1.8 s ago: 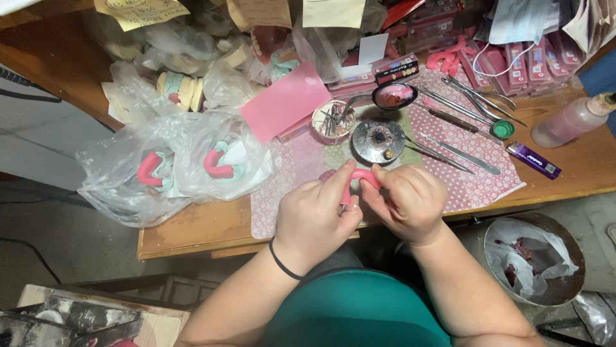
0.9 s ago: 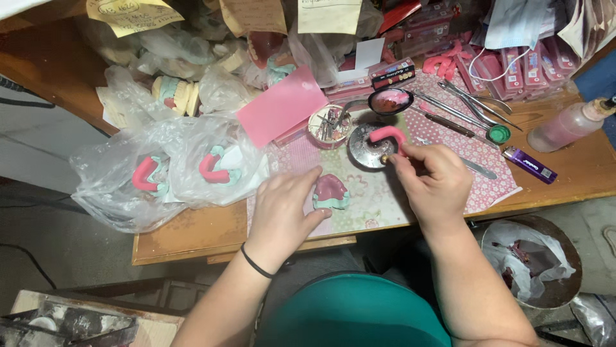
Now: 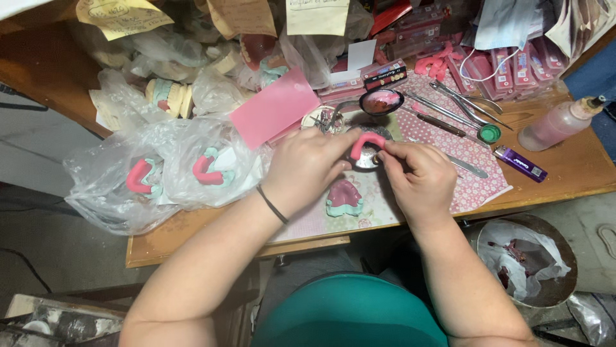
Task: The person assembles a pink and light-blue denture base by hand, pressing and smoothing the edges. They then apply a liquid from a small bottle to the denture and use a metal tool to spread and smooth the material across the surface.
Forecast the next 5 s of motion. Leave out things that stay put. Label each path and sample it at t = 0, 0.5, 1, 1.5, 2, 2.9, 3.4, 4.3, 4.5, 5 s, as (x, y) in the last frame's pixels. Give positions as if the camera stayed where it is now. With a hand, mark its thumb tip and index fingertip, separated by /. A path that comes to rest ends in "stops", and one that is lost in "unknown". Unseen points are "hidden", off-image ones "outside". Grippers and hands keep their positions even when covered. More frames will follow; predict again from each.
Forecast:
pink horseshoe wax rim: (368, 140) (362, 133) (342, 174) (345, 182) (345, 184) (346, 184) (344, 185) (344, 186) (344, 186) (353, 186)
left hand: (348, 165)/(355, 133) (352, 151)/(354, 143) (337, 210)/(334, 172) (339, 214)/(335, 179) (340, 212)/(336, 180) (338, 206)/(344, 174) (338, 205)/(348, 174) (338, 211)/(342, 176) (337, 211)/(341, 176) (342, 209)/(353, 177)
right hand: (384, 150)/(383, 147) (378, 144)/(377, 140) (358, 191)/(354, 187) (359, 204)/(357, 184) (355, 204)/(352, 183) (354, 196)/(354, 186) (351, 196)/(349, 185) (350, 186)/(355, 180) (350, 186)/(357, 182) (356, 187)/(364, 189)

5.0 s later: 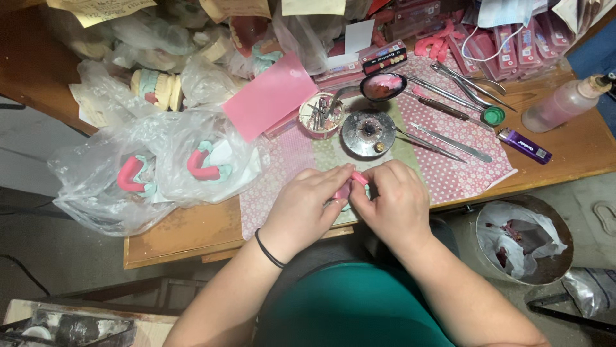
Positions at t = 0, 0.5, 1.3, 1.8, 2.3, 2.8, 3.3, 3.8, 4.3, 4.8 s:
pink horseshoe wax rim: (355, 177) (355, 177) (355, 178) (344, 184) (351, 193) (340, 192) (339, 185) stops
light-blue dental cast with pink baseplate: (345, 194) (346, 194) (346, 194) (353, 193) (357, 189) (347, 184) (342, 178) stops
flat steel scalpel: (452, 143) (452, 143) (452, 143) (452, 143) (452, 143) (452, 143) (464, 142) (487, 131) (364, 203) (363, 201)
left hand: (345, 201)/(355, 169) (346, 201)/(354, 168) (346, 202)/(353, 169) (352, 218)/(341, 172) (351, 212)/(353, 186) (346, 205)/(342, 188) (349, 199)/(337, 188) (343, 192)/(339, 186) stops
right hand: (358, 179)/(367, 180) (354, 179)/(370, 183) (358, 186)/(372, 188) (375, 191)/(379, 166) (390, 178)/(398, 174) (472, 155)/(475, 153) (481, 161)/(479, 149) (488, 149)/(495, 132) (378, 230)/(364, 202) (375, 228)/(363, 204)

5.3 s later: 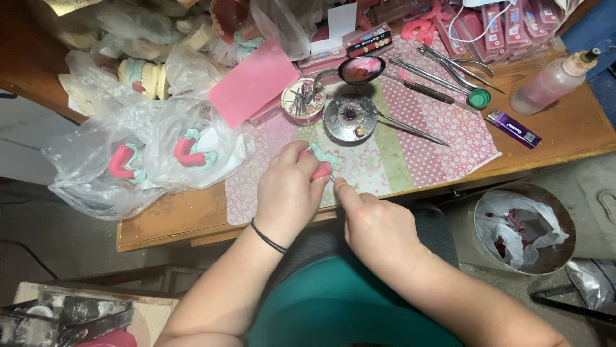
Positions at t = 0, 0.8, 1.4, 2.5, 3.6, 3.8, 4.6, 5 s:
light-blue dental cast with pink baseplate: (321, 161) (319, 161) (318, 160) (308, 160) stops
flat steel scalpel: (335, 181) (343, 186) (442, 113) (461, 120) stops
small pink wax offcut: hidden hidden (427, 101) (399, 97) stops
left hand: (324, 178)/(315, 173) (324, 179)/(315, 171) (324, 179)/(317, 166) (311, 181)/(304, 170) stops
right hand: (353, 209)/(344, 191) (356, 201)/(350, 180) (445, 121)/(439, 108) (322, 178)/(320, 165) (317, 179)/(317, 172) (316, 178)/(318, 171) (326, 176)/(317, 155) (318, 179)/(319, 169)

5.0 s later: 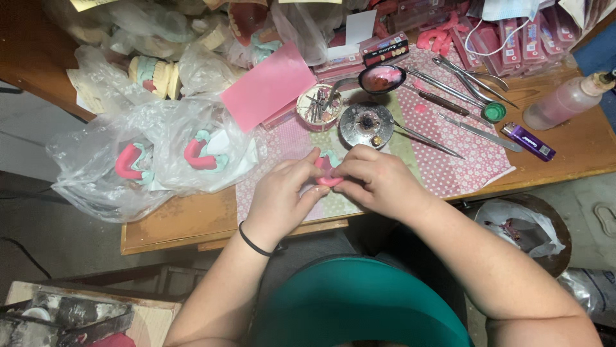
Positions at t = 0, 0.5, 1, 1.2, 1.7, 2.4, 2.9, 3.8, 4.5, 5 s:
pink horseshoe wax rim: (327, 178) (323, 170) (322, 161) (323, 159) (328, 159) (327, 159) (319, 160) (322, 157) (327, 168) (323, 166)
light-blue dental cast with pink baseplate: (328, 168) (332, 174) (327, 173) (327, 171) (326, 173) (325, 172) (323, 173) (324, 171) (319, 177) (317, 174)
left hand: (326, 190)/(321, 178) (328, 203)/(317, 150) (331, 198)/(313, 141) (327, 197)/(316, 144) (330, 194)/(319, 144) (329, 193)/(319, 146) (323, 182)/(308, 149) (316, 172)/(313, 152) (336, 214)/(319, 196) (324, 195)/(317, 180)
right hand: (334, 187)/(336, 177) (340, 194)/(342, 159) (340, 174)/(345, 155) (335, 170)/(344, 160) (335, 168)/(347, 165) (336, 168)/(346, 163) (335, 173)/(329, 159) (333, 174)/(332, 161) (350, 205)/(349, 180) (395, 179)/(397, 170)

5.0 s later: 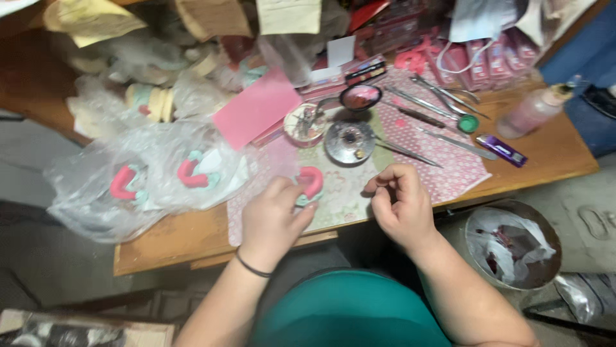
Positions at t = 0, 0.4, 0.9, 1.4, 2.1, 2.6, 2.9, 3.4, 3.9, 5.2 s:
pink horseshoe wax rim: (312, 179) (321, 172) (358, 175) (345, 167) (314, 142) (320, 147) (321, 148) (322, 148) (315, 146) (301, 151)
light-blue dental cast with pink baseplate: (306, 187) (311, 180) (349, 183) (339, 176) (303, 148) (311, 153) (312, 154) (313, 154) (307, 153) (305, 147)
plastic torch bottle with pink liquid: (530, 113) (530, 113) (530, 113) (530, 113) (535, 115) (363, 184) (353, 184) (354, 186) (345, 184) (345, 182)
left hand: (314, 207)/(307, 192) (316, 198)/(310, 180) (346, 196)/(342, 163) (344, 190)/(339, 153) (308, 168)/(288, 131) (320, 173)/(290, 139) (324, 173)/(294, 141) (324, 173)/(294, 142) (312, 169)/(287, 136) (307, 172)/(289, 126)
right hand: (380, 189)/(381, 180) (430, 173)/(441, 165) (359, 204)/(376, 153) (347, 205)/(382, 153) (505, 124)/(553, 113) (344, 207)/(377, 166) (335, 201)/(362, 167) (339, 201)/(363, 172) (331, 200)/(354, 167) (331, 197)/(355, 163)

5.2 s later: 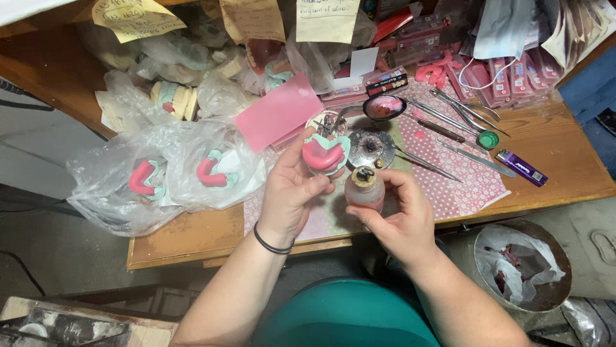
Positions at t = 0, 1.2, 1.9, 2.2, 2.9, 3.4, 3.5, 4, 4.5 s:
pink horseshoe wax rim: (321, 158) (332, 161) (332, 161) (332, 161) (325, 158) (325, 158) (324, 157) (319, 158) (301, 153)
light-blue dental cast with pink baseplate: (326, 154) (325, 164) (323, 166) (323, 165) (323, 161) (325, 160) (326, 159) (324, 159) (304, 152)
plastic torch bottle with pink liquid: (365, 192) (360, 195) (364, 198) (364, 197) (367, 194) (369, 191) (372, 190) (536, 149) (570, 128)
left hand: (327, 179)/(310, 133) (339, 183)/(306, 141) (340, 184)/(303, 143) (340, 183)/(303, 143) (328, 174)/(307, 137) (323, 171)/(316, 138) (322, 173)/(315, 136) (324, 176)/(312, 136) (306, 171)/(285, 132)
right hand: (349, 206)/(377, 173) (343, 211)/(369, 178) (347, 212)/(371, 182) (347, 209)/(370, 183) (353, 206)/(374, 179) (356, 204)/(376, 177) (359, 206)/(380, 175) (515, 159)/(554, 139) (571, 147)/outside

